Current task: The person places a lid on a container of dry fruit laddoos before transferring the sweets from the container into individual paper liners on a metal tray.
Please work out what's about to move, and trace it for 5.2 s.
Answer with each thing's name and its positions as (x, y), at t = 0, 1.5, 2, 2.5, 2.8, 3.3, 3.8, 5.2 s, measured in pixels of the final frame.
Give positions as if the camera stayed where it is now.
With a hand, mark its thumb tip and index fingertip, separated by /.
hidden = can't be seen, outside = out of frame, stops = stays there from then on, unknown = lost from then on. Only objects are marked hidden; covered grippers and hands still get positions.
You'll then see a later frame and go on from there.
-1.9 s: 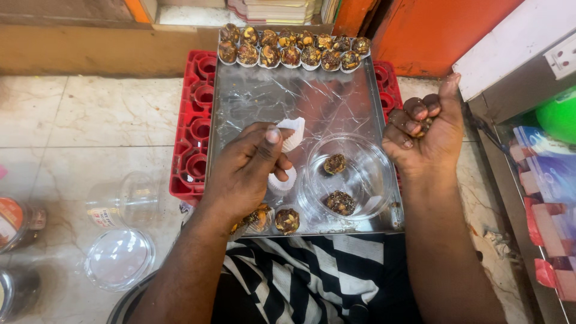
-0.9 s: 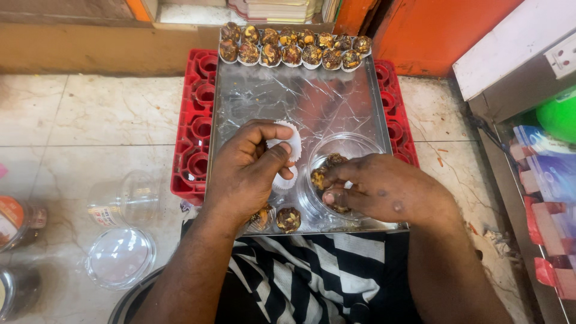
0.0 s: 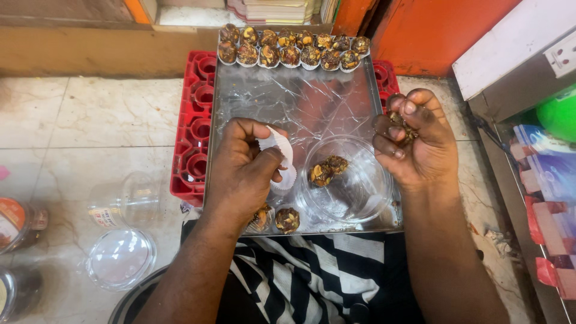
dark dry fruit laddoo: (402, 128) (406, 101) (434, 123) (414, 99) (416, 115) (416, 102) (421, 119) (339, 154)
white paper liner: (277, 147) (281, 152) (284, 151) (286, 152) (287, 152) (244, 92) (278, 197) (335, 169)
left hand: (276, 150)/(267, 132) (279, 148)/(263, 131) (284, 147)/(268, 132) (286, 148)/(271, 132) (286, 148)/(273, 132) (240, 93)/(214, 73) (273, 190)/(248, 167) (311, 138)/(328, 125)
right hand: (411, 102)/(416, 103) (446, 76)/(430, 89) (473, 78)/(450, 105) (434, 79)/(419, 84) (427, 90)/(431, 88) (435, 90)/(428, 93) (445, 81)/(434, 95) (335, 185)/(335, 136)

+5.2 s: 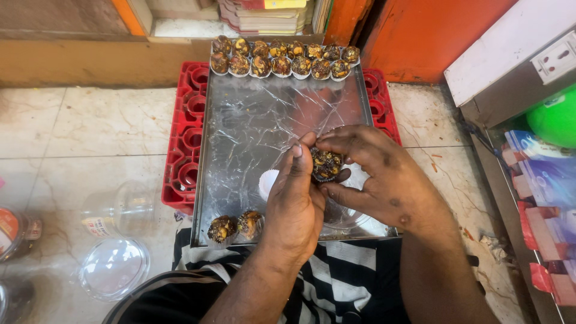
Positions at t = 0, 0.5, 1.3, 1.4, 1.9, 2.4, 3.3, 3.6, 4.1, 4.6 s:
dark dry fruit laddoo: (325, 164) (347, 145) (358, 67) (357, 67) (353, 67) (350, 68) stops
white paper liner: (322, 178) (337, 155) (353, 76) (352, 76) (349, 75) (347, 77) (346, 77) (349, 81) stops
left hand: (296, 148)/(316, 135) (306, 149)/(311, 131) (317, 149)/(299, 124) (317, 150)/(300, 125) (320, 152)/(300, 124) (294, 142)/(277, 118) (285, 139)/(270, 118) (271, 135)/(254, 116) (272, 134)/(256, 117) (264, 130)/(248, 115)
right hand: (322, 193)/(320, 146) (350, 165)/(350, 130) (354, 82)/(365, 64) (355, 81)/(367, 63) (352, 81)/(368, 64) (359, 81)/(364, 72) (349, 86)/(360, 63) (358, 85)/(375, 61) (364, 80)/(364, 69) (360, 83)/(361, 74)

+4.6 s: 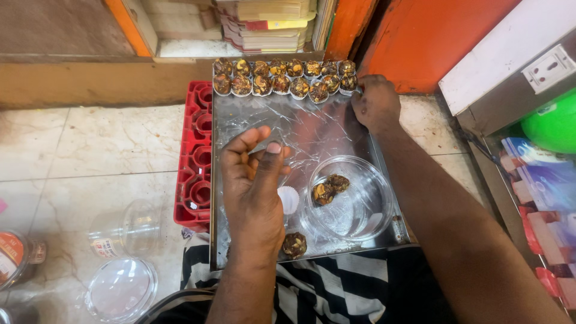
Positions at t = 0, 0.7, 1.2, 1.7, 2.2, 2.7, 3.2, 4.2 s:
left hand: (274, 147)/(256, 132) (236, 113)/(215, 107) (248, 139)/(224, 114) (271, 101)/(247, 53) (273, 90)/(260, 57) (260, 74)/(246, 50) (281, 193)/(285, 187) (284, 216)/(271, 210)
right hand: (359, 95)/(359, 86) (318, 101)/(329, 71) (317, 98)/(316, 56) (304, 80)/(314, 44) (292, 91)/(294, 57) (310, 75)/(318, 42) (372, 170)/(380, 155) (325, 217)/(317, 187)

